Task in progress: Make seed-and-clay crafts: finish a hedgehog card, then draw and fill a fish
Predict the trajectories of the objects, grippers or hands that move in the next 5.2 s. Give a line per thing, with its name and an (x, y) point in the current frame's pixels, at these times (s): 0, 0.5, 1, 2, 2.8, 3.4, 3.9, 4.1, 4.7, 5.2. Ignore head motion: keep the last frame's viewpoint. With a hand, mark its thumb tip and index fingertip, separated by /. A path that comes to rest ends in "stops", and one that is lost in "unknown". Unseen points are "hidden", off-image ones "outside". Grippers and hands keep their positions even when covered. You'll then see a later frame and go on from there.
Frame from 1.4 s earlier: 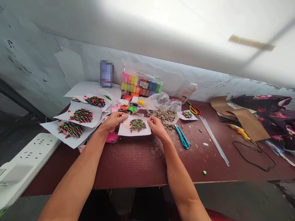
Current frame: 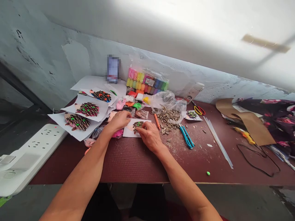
right hand: (138, 130)/(135, 129) (137, 130)/(136, 132) (135, 129)/(136, 131) (136, 128)/(135, 129) (135, 131)/(134, 132) (138, 129)/(135, 129) (137, 129)/(136, 130) (137, 130)/(136, 131) (138, 130)/(137, 132) (150, 124)/(148, 124)

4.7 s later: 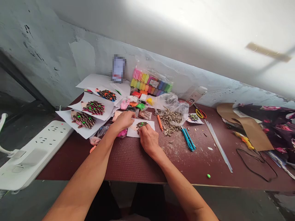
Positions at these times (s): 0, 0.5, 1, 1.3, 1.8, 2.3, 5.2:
white card with seed-and-clay hedgehog: (140, 128) (140, 129) (141, 128) (141, 128) (140, 129) (142, 128) (142, 116)
left hand: (132, 119)/(135, 119) (131, 119)/(134, 119) (132, 119)/(135, 119) (132, 119)/(135, 120) (132, 119)/(136, 119) (135, 118)/(137, 118) (138, 106)/(142, 107)
right hand: (141, 130)/(140, 132) (153, 125)/(151, 125) (156, 126)/(153, 126) (155, 127)/(154, 127) (154, 127)/(152, 124) (153, 124)/(153, 127) (140, 120)/(140, 121)

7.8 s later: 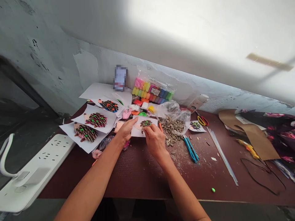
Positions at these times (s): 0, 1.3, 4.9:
left hand: (140, 118)/(143, 118) (140, 119)/(144, 118) (147, 125)/(149, 125)

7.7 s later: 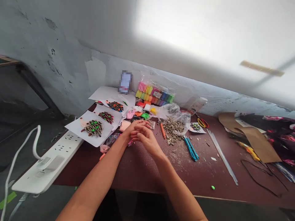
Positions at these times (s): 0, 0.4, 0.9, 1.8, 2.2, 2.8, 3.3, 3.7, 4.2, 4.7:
yellow clay packet: (153, 111) (153, 111) (153, 111) (153, 111) (153, 111) (153, 110) (139, 111) stops
left hand: (148, 123)/(148, 124) (149, 126)/(149, 126) (151, 129)/(151, 127) (150, 129)/(150, 127) (150, 129)/(150, 126) (149, 128)/(150, 126) (149, 128)/(150, 126) (150, 128)/(150, 126) (150, 128)/(150, 126) (146, 117)/(149, 120)
right hand: (134, 133)/(134, 128) (154, 132)/(152, 129) (156, 131)/(152, 126) (156, 119)/(158, 114) (158, 117)/(161, 111) (155, 113)/(155, 110) (154, 109)/(151, 108) (156, 114)/(154, 114) (159, 113)/(157, 113) (157, 114)/(153, 112)

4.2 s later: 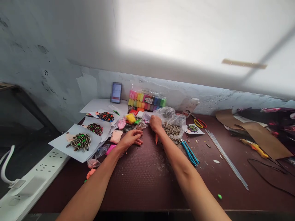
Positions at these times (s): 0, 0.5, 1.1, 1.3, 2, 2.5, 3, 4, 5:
blank white paper card: (147, 116) (148, 117) (141, 127) (141, 132) (141, 141) (141, 143) stops
left hand: (143, 135)/(143, 133) (136, 123)/(141, 126) (138, 128)/(137, 124) (135, 129)/(134, 128) (132, 137)/(131, 135) stops
right hand: (152, 119)/(151, 119) (149, 119)/(145, 118) (153, 127)/(151, 129) (149, 133)/(152, 136) (153, 143)/(153, 141) (154, 145)/(153, 143) stops

